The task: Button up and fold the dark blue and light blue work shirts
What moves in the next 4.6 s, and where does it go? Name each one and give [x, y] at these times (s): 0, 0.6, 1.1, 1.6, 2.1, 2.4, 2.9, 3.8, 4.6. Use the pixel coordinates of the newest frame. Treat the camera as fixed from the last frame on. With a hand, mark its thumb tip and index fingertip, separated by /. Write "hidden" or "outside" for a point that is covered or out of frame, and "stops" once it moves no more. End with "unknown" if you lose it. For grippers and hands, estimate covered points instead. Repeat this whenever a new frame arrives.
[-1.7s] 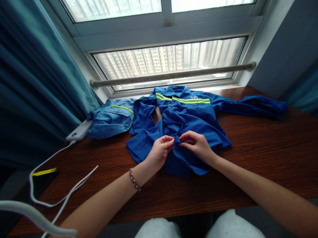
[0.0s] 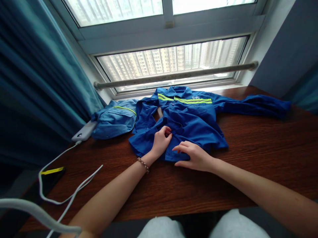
left hand: [171, 134]/[172, 131] [181, 151]/[179, 148] [181, 163]/[179, 161] [183, 144]/[179, 143] [183, 145]/[180, 143] [182, 144]/[178, 142] [183, 147]/[181, 146] [182, 142]/[179, 145] [182, 143]/[180, 141]
right hand: [176, 165]/[173, 152] [191, 138]/[189, 134] [189, 138]/[189, 138] [185, 141]/[185, 145] [185, 138]/[185, 145] [187, 136]/[188, 146] [182, 146]/[184, 147] [182, 146]/[187, 149] [189, 135]/[189, 139]

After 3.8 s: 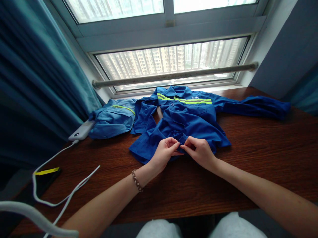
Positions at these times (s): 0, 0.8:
right hand: [182, 147]/[187, 150] [189, 135]/[189, 139]

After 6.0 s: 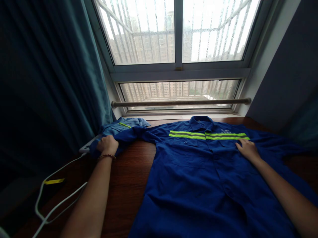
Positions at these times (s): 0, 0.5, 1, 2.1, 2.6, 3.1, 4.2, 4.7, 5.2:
dark blue work shirt: [211, 173] [211, 173] [213, 175] [193, 175] [192, 172] [193, 174] [193, 174] [194, 174] [194, 172]
right hand: [237, 143]/[238, 140] [236, 143]/[238, 140] [238, 141]/[238, 138] [201, 133]/[199, 133] [204, 123]/[206, 122] [216, 125]/[223, 125] [229, 128]/[235, 125] unknown

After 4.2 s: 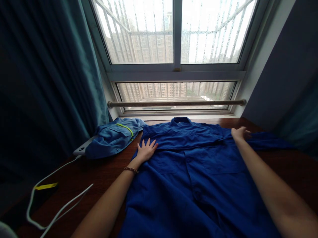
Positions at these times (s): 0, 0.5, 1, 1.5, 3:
left hand: [157, 147]/[155, 140] [158, 148]/[155, 140] [158, 148]/[155, 140] [159, 141]/[156, 136] [146, 139]/[141, 137]

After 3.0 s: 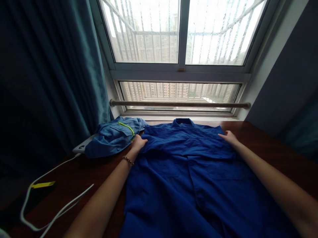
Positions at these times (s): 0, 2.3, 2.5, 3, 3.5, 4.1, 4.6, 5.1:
dark blue work shirt: [194, 175] [195, 183] [192, 168] [190, 168] [190, 166] [187, 165] [187, 165] [194, 143]
right hand: [218, 134]/[224, 132] [268, 149]/[262, 150] [234, 135]/[235, 137] [222, 141]/[220, 138] [229, 133]/[229, 133] [232, 139]/[231, 136] [222, 135]/[224, 137] [236, 108]/[234, 109]

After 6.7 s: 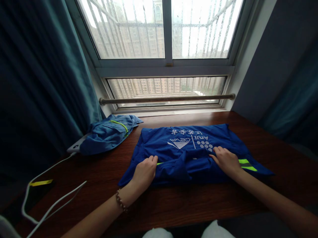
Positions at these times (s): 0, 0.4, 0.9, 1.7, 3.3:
dark blue work shirt: [190, 153] [190, 153] [210, 145] [266, 146] [262, 145]
light blue work shirt: [109, 134] [109, 134] [109, 134] [109, 134] [175, 146]
left hand: [155, 164]/[159, 162] [184, 178]/[190, 164] [177, 174]/[182, 158] [178, 176]/[180, 161] [174, 154]/[177, 156]
right hand: [210, 155]/[211, 154] [195, 173]/[190, 157] [205, 158]/[204, 147] [235, 134]/[245, 135] [199, 136]/[197, 135]

